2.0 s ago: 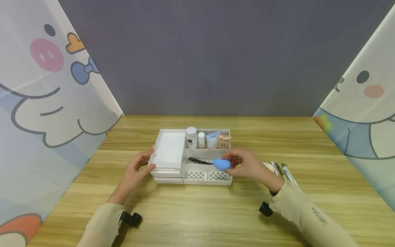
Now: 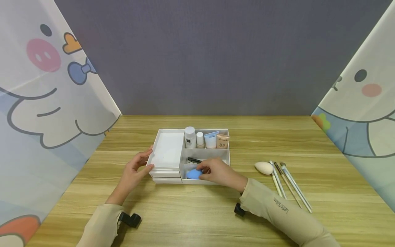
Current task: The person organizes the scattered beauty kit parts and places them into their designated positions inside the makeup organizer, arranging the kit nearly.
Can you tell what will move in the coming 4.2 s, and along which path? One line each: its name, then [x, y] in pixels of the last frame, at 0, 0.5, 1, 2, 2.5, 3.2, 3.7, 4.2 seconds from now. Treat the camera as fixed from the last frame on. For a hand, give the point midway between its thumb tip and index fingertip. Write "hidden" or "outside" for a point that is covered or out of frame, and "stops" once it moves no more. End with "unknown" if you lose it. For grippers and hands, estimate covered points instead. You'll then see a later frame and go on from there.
right hand: [197, 178] [197, 178] [205, 171] [243, 158] [260, 159] [268, 168] stops

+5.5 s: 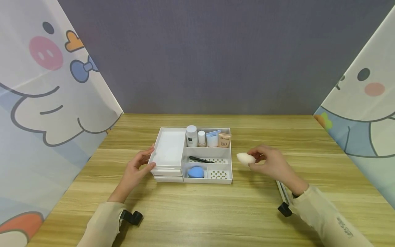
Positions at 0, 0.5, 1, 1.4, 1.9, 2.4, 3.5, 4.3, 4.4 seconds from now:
beige makeup sponge: [246, 159] [234, 161] [224, 166] [218, 170] [217, 172] [217, 174] stops
right hand: [251, 163] [239, 166] [228, 171] [222, 174] [219, 176] [220, 176] [229, 168] [255, 163] [258, 163]

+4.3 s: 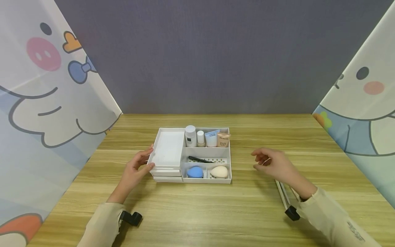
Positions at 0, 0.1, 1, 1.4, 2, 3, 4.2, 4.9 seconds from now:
cream makeup brush with brown bristles: [278, 185] [278, 185] [278, 184] [276, 184] [274, 185] [267, 184] [243, 174] [230, 164]
right hand: [254, 162] [257, 163] [278, 177] [276, 180] [274, 181] [265, 180] [245, 168] [233, 159]

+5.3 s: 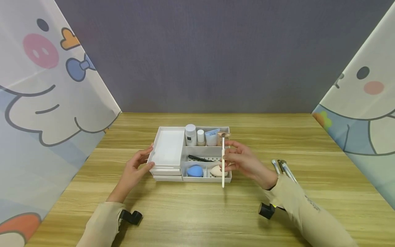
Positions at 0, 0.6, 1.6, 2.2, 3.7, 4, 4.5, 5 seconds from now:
cream makeup brush with brown bristles: [223, 161] [209, 157] [178, 147] [169, 141] [160, 146] stops
right hand: [223, 154] [208, 148] [177, 139] [168, 133] [160, 139] [159, 140] [159, 136] [164, 134]

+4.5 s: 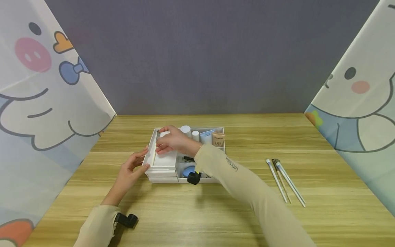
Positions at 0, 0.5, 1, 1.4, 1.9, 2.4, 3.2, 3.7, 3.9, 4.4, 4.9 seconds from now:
right hand: [154, 138] [160, 135] [169, 140] [183, 143] [202, 146] [217, 150] [250, 148] [268, 155] [272, 160] [276, 172] [275, 180]

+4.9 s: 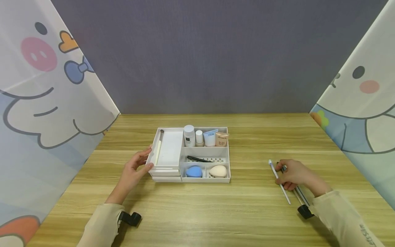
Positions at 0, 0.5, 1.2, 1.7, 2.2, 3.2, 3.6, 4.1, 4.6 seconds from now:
pale blue makeup brush with white bristles: [280, 182] [280, 183] [280, 184] [277, 181] [268, 175] [259, 167] [252, 164] [241, 158] [230, 154]
right hand: [279, 180] [278, 182] [276, 182] [272, 178] [266, 170] [255, 165] [249, 160] [239, 154] [227, 151]

